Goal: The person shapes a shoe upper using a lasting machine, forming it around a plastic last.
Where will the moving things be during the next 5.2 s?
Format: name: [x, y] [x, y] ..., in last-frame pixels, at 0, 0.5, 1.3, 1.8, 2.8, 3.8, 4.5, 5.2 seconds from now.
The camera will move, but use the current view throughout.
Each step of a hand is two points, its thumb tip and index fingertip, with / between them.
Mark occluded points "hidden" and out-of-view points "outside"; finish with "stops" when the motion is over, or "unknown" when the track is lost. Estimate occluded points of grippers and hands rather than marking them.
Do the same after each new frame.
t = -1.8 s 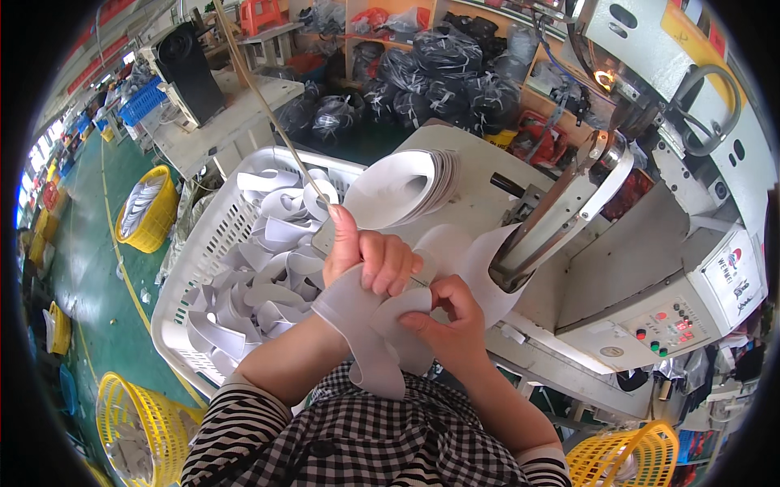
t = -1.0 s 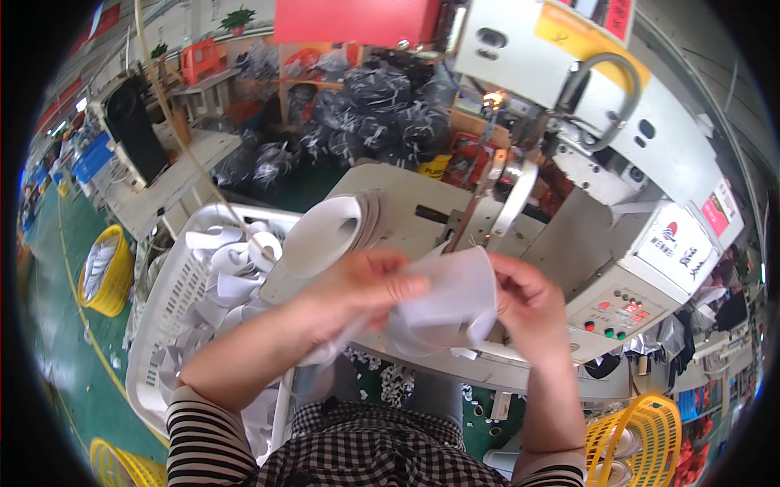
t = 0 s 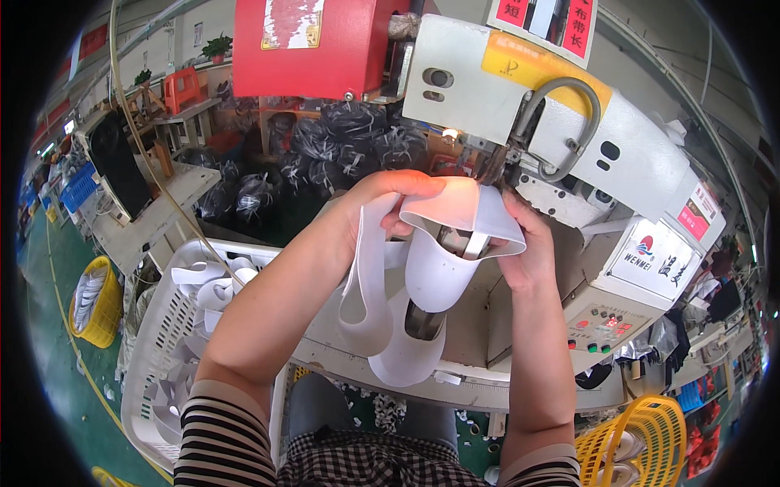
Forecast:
white shoe upper: [448, 250] [447, 273] [443, 288] [424, 333] [397, 349] stops
white shoe upper: [369, 280] [357, 294] [368, 321] [380, 342] [277, 427] [350, 373] [430, 296] [452, 246]
white shoe upper: hidden hidden hidden hidden hidden [308, 428] [321, 339] [380, 275]
left hand: [438, 177]/[445, 192] [407, 202]/[413, 232] [419, 218]/[423, 244] [402, 274]/[408, 295] [227, 351]/[247, 395] [352, 378]/[341, 372] [414, 278]/[398, 275] [427, 176]/[420, 183]
right hand: [512, 197]/[494, 195] [511, 217]/[498, 225] [504, 222]/[479, 232] [478, 280]/[462, 282] [305, 416]/[304, 401] [383, 395]/[390, 369] [479, 305]/[472, 296] [510, 202]/[502, 193]

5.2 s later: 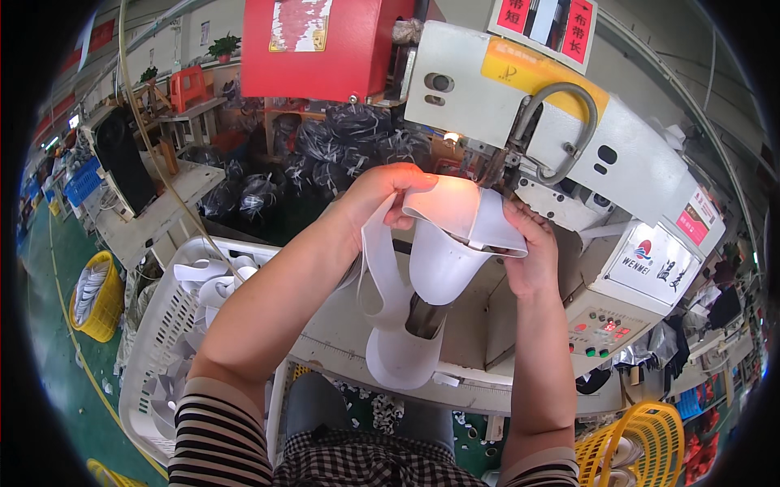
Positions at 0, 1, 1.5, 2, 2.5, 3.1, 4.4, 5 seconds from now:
white shoe upper: [453, 247] [452, 276] [446, 293] [414, 338] [413, 343] [395, 348] stops
white shoe upper: [381, 274] [373, 290] [364, 313] [353, 348] [356, 361] [338, 380] [458, 246] [452, 259]
left hand: [430, 178]/[423, 185] [428, 199]/[424, 224] [425, 215]/[431, 237] [403, 274]/[409, 289] [407, 279]/[405, 297] [336, 261]/[367, 289] [451, 175]/[457, 183] [447, 181]/[457, 196]
right hand: [511, 204]/[504, 196] [509, 225]/[497, 224] [504, 229]/[485, 232] [463, 282]/[457, 287] [459, 296]/[457, 300] [354, 370]/[361, 351] [520, 212]/[507, 203] [513, 225]/[504, 229]

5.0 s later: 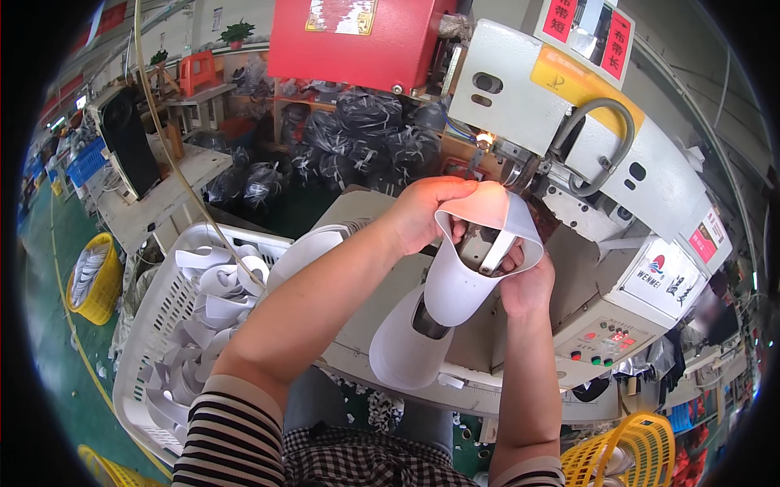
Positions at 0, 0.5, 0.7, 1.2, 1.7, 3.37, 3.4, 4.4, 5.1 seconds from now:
white shoe upper: [469, 262] [467, 281] [466, 289] [420, 337] [424, 327] [408, 343] stops
white shoe upper: hidden hidden hidden hidden hidden [234, 425] [231, 425] [238, 427] [274, 408]
left hand: [469, 182]/[478, 198] [457, 198]/[457, 218] [459, 191]/[470, 209] [431, 251]/[425, 262] [414, 345]/[405, 323] [209, 431]/[206, 405] [209, 431]/[204, 407] [202, 390]/[223, 375] [238, 381]/[237, 368]
right hand: [530, 231]/[521, 234] [531, 230]/[515, 226] [524, 233]/[505, 231] [487, 284]/[478, 281] [466, 330]/[473, 312] [344, 423]/[333, 426] [341, 422]/[329, 425] [259, 381]/[257, 369] [273, 404]/[279, 376]

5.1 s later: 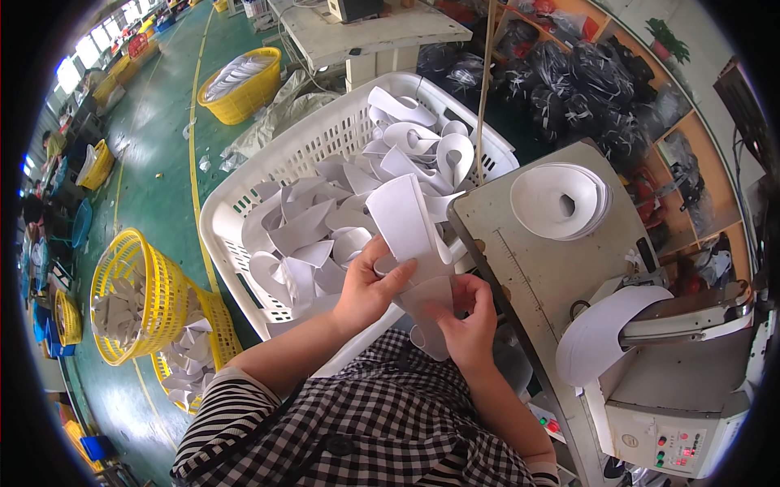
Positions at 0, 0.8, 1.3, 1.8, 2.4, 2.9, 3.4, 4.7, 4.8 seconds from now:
white shoe upper: [429, 314] [546, 365] [633, 378] [714, 306] [701, 300] [682, 316] [677, 322] [598, 335] [593, 334]
white shoe upper: [406, 222] [341, 217] [626, 321] [700, 241] [677, 247] [667, 261] [658, 265] [589, 293] [582, 299]
left hand: [416, 267]/[417, 249] [348, 216]/[359, 186] [618, 378]/[645, 322] [729, 260]/[733, 210] [715, 235]/[717, 212] [708, 255]/[703, 251] [700, 257]/[697, 251] [633, 285]/[626, 279] [624, 291]/[615, 287]
right hand: [427, 306]/[454, 282] [567, 368]/[574, 342] [650, 378]/[656, 347] [730, 333]/[732, 321] [737, 315]/[732, 296] [727, 317]/[723, 305] [727, 318]/[716, 316] [649, 303]/[643, 297] [632, 319]/[629, 314]

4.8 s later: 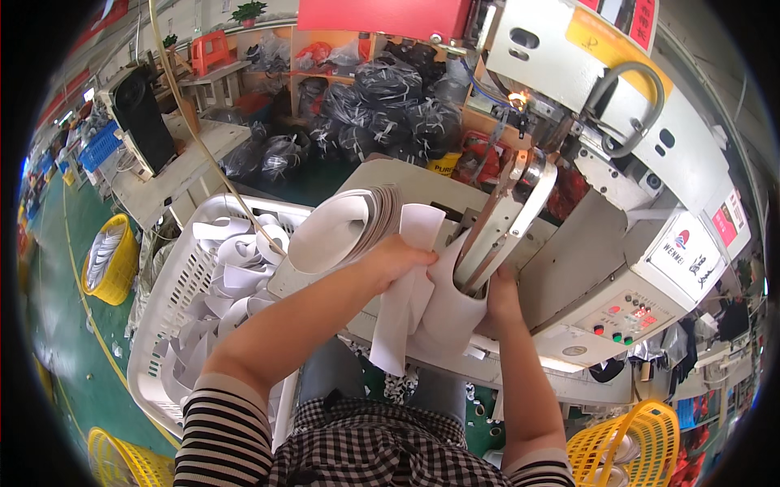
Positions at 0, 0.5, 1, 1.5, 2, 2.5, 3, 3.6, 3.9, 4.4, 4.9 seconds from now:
white shoe upper: [451, 304] [447, 322] [447, 322] [447, 322] [447, 322] [447, 322] [447, 322] hidden hidden hidden hidden
white shoe upper: [405, 290] [401, 332] [503, 246] [512, 201] [506, 227] [503, 233] [498, 247] [445, 300] [455, 294] [434, 307] [434, 307]
white shoe upper: hidden hidden [400, 278] [433, 220] [430, 235] [425, 241] [424, 267] [402, 303] [409, 308] [368, 297] [382, 386]
left hand: [435, 256]/[432, 258] [386, 370]/[412, 333] [479, 209]/[474, 199] [486, 147]/[476, 144] [477, 151]/[479, 170] [479, 155]/[474, 174] [482, 171]/[486, 186] [443, 237]/[442, 249] [461, 219]/[457, 232] [380, 229]/[388, 238] [398, 283]/[410, 294]
right hand: [488, 264]/[486, 262] [438, 313]/[434, 272] [571, 241]/[558, 237] [559, 184]/[553, 180] [554, 202]/[540, 204] [551, 204]/[539, 206] [549, 206]/[527, 205] [501, 249]/[492, 255] [518, 243]/[504, 239] [487, 316]/[501, 308] [398, 393]/[390, 386]

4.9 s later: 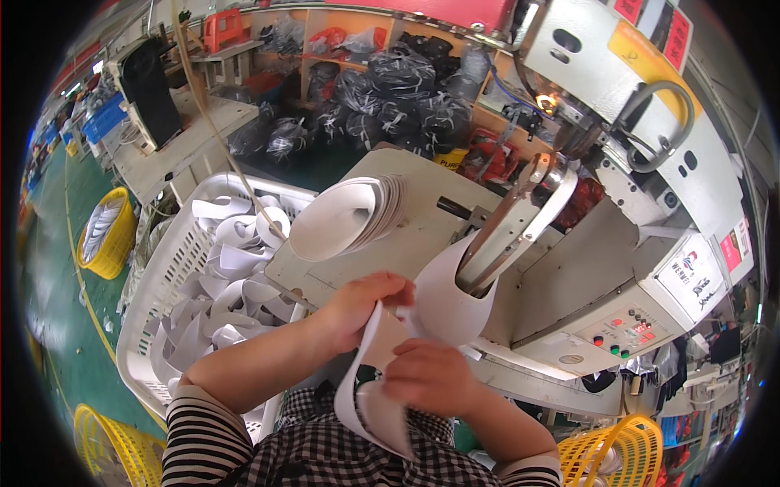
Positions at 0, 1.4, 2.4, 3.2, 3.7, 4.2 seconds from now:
white shoe upper: [378, 384] [508, 231] [503, 248] [452, 301] [464, 296] [426, 310]
bunch of white shoe uppers: hidden hidden hidden hidden [227, 350] [250, 345]
left hand: [402, 278]/[413, 290] [510, 144]/[519, 163] [501, 166]/[513, 184] [461, 209]/[453, 222] [395, 336]/[393, 316] [266, 359]/[248, 339]
right hand: [395, 392]/[387, 385] [574, 190]/[560, 191] [561, 212]/[549, 205] [511, 248]/[502, 251] [516, 310]/[518, 305] [396, 388]/[405, 392]

